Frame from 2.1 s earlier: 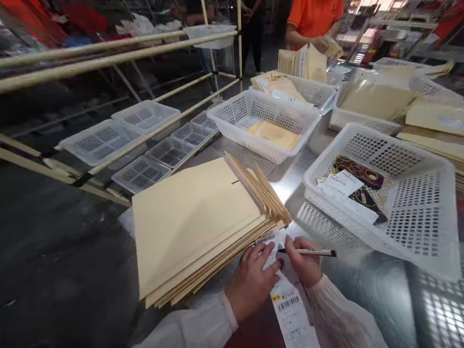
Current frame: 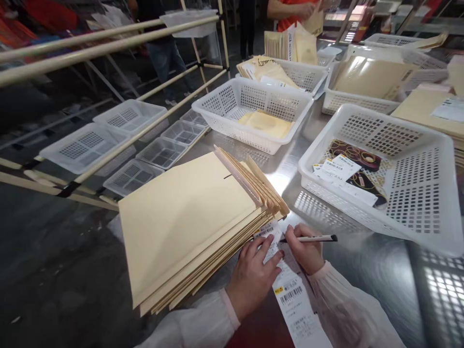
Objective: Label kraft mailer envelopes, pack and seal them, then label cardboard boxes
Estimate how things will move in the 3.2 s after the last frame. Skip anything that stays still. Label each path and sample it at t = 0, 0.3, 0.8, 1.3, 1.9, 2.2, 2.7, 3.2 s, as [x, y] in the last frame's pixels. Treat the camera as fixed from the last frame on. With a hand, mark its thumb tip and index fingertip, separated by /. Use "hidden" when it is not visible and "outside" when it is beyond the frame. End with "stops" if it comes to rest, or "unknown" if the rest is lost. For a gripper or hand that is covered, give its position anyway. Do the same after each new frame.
white pen with black tip: [308, 239] [308, 239] [309, 239] [312, 237] [313, 237] [314, 237] [325, 231] [371, 178]
right hand: [289, 225]/[298, 248] [290, 225]/[300, 247] [292, 224]/[302, 247] [293, 223]/[303, 245] [293, 224]/[304, 245] [294, 222]/[304, 243] [294, 229]/[311, 247] [367, 183]/[385, 182]

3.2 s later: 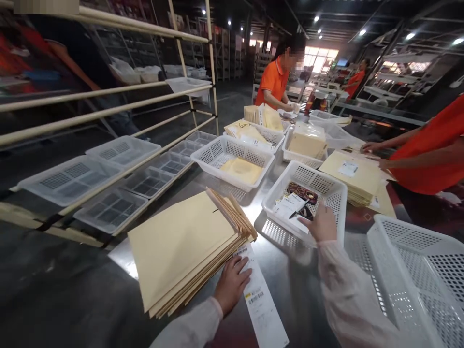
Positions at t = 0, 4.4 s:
strip of white shipping labels: [256, 297] outside
left hand: [247, 274]/[251, 272] outside
right hand: [296, 214]/[306, 213] outside

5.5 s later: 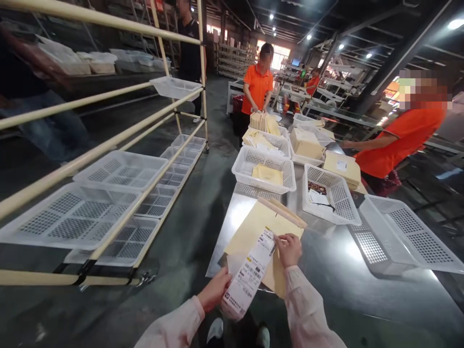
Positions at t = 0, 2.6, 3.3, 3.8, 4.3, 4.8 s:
strip of white shipping labels: [250, 274] [263, 308] hidden hidden [279, 290] [259, 291]
kraft mailer envelope: hidden [270, 241] [269, 243] [295, 242] [346, 280] [346, 280]
right hand: [277, 233]/[279, 239] [269, 299]/[265, 295] [280, 235]/[300, 230] [329, 249]/[335, 246] [280, 292]/[272, 283] [270, 245]/[270, 247]

